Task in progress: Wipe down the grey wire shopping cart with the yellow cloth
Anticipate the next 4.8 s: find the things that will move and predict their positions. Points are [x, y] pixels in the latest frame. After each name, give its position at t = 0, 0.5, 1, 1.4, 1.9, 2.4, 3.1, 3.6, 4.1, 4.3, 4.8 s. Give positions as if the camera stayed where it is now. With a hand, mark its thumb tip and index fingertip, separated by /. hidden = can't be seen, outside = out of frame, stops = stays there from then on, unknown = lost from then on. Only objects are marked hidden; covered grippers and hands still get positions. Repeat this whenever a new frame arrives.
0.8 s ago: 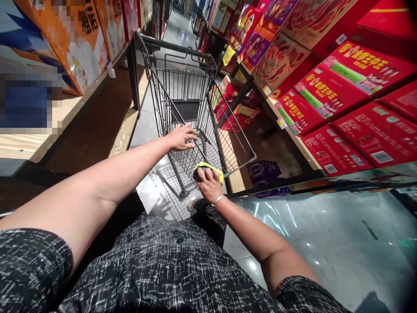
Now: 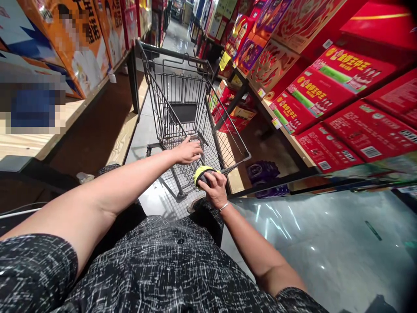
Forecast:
grey wire shopping cart: [189, 113] [190, 117] [185, 122] [180, 123] [179, 121] [177, 117] [178, 117] [180, 116] [176, 115] stops
yellow cloth with dark grip: [204, 175] [187, 180] [151, 157] [188, 158] [160, 154] [162, 164] [164, 177] [173, 157] [172, 148] [162, 146] [170, 148]
left hand: [199, 156]/[202, 156] [185, 156]/[180, 152] [162, 140]/[162, 144] [156, 143]/[155, 143] [156, 141]/[153, 141] [140, 135]/[149, 130] [135, 128]/[142, 121] [142, 129]/[147, 128] [156, 138]/[157, 139] [156, 134]/[159, 138] [152, 134]/[150, 128]
right hand: [205, 182]/[197, 180] [189, 190]/[182, 189] [157, 169]/[147, 167] [194, 163]/[188, 162] [165, 164]/[159, 163] unknown

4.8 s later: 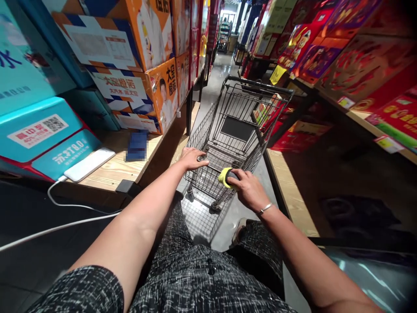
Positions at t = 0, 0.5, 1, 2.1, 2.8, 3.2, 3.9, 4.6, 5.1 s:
grey wire shopping cart: [231, 142] [232, 139] [232, 140] [230, 137] [235, 136] [244, 139] [248, 137] [251, 135] [254, 138]
yellow cloth with dark grip: [227, 177] [218, 196] [232, 181] [243, 164] [243, 157] [224, 163] [228, 160] [232, 151] [243, 150]
left hand: [209, 161]/[206, 155] [215, 165]/[212, 168] [210, 160]/[211, 159] [226, 173]/[223, 173] [219, 170]/[214, 168] [216, 161]/[217, 168] [215, 161]/[213, 162] [216, 156]/[219, 158] [212, 165]/[214, 161]
right hand: [237, 182]/[226, 180] [216, 206]/[211, 205] [231, 191]/[224, 186] [252, 168]/[244, 165] [248, 159]/[241, 156] [227, 175]/[222, 168] [232, 168]/[225, 167] [235, 162]/[227, 157] [252, 156]/[244, 150]

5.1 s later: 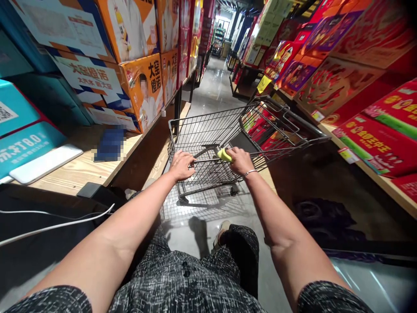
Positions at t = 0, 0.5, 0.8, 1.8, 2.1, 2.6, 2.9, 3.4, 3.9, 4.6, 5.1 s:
grey wire shopping cart: [235, 143] [236, 149] [236, 150] [237, 151] [233, 153] [235, 153] [235, 155] [233, 156] [229, 155] [229, 156] [233, 159]
yellow cloth with dark grip: [225, 155] [217, 158] [193, 183] [210, 186] [243, 169] [226, 186] [271, 178] [217, 195] [296, 187] [276, 176] [270, 185]
left hand: [193, 168]/[196, 164] [193, 151]/[188, 158] [194, 153]/[195, 159] [204, 156]/[203, 152] [221, 161]/[220, 155] [218, 158]/[214, 160] [213, 154]/[208, 160] [208, 153]/[203, 158] [210, 158]/[209, 154] [217, 168]/[218, 159] [225, 175]/[221, 164]
right hand: [233, 161]/[225, 155] [220, 166]/[215, 161] [194, 189]/[189, 188] [211, 194]/[206, 193] [249, 176]/[241, 172] [231, 192]/[224, 190] [274, 182]/[269, 180] [220, 201]/[214, 200] [291, 193]/[285, 186] [289, 185]/[278, 176] [287, 191]/[274, 183]

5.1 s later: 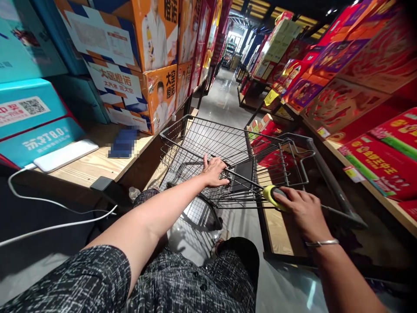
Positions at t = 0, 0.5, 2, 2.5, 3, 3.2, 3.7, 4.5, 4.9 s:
grey wire shopping cart: [238, 167] [239, 170] [225, 160] [230, 161] [232, 161] [233, 163] [226, 159] [227, 169] [218, 167]
yellow cloth with dark grip: [274, 196] [308, 198] hidden [261, 173] [301, 179] [314, 181] [220, 166] [308, 198] [259, 187]
left hand: [229, 182]/[226, 171] [229, 177]/[227, 170] [227, 167]/[221, 153] [220, 164]/[213, 142] [221, 162]/[221, 147] [221, 161]/[224, 148] [220, 160]/[224, 150] [203, 148]/[207, 141] [225, 187]/[224, 171]
right hand: [291, 203]/[277, 194] [313, 209]/[307, 200] unknown

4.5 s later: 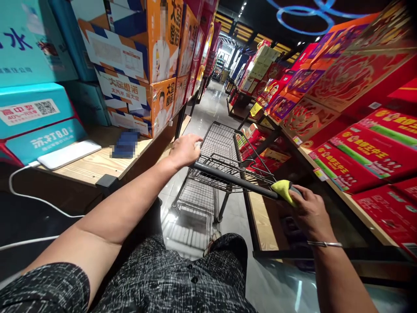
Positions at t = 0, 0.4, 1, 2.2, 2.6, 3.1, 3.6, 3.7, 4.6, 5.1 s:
grey wire shopping cart: [222, 167] [214, 165] [212, 163] [224, 160] [229, 166] [239, 177] [234, 183] [234, 183] [225, 172] [226, 171]
yellow cloth with dark grip: [285, 190] [247, 181] [230, 180] hidden [216, 156] [208, 150] [206, 141] [210, 141] [209, 156] [225, 137]
left hand: [201, 149]/[205, 143] [219, 182]/[219, 168] [196, 145]/[189, 130] [207, 163]/[201, 161] [194, 148]/[192, 144] [196, 149]/[199, 135] [193, 142]/[195, 138] [194, 140]/[195, 137] [198, 143]/[199, 137] [199, 143]/[198, 142]
right hand: [286, 200]/[283, 193] [249, 193]/[247, 185] [228, 190]/[225, 182] unknown

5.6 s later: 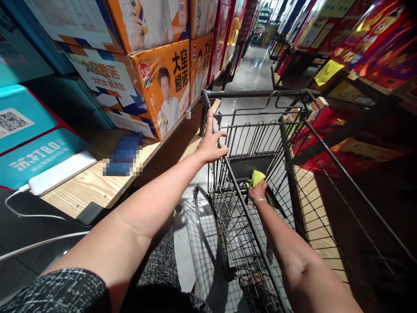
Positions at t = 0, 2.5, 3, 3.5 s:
grey wire shopping cart: [274, 196] [266, 218] [263, 197] [268, 197]
yellow cloth with dark grip: [257, 178] [251, 164] [270, 157] [254, 145]
left hand: [224, 146]/[228, 137] [242, 163]/[224, 135] [228, 157]/[222, 129] [228, 154]/[219, 128]
right hand: [250, 184]/[257, 176] [246, 171]/[250, 160] [265, 169]/[272, 156] [242, 146]/[256, 133]

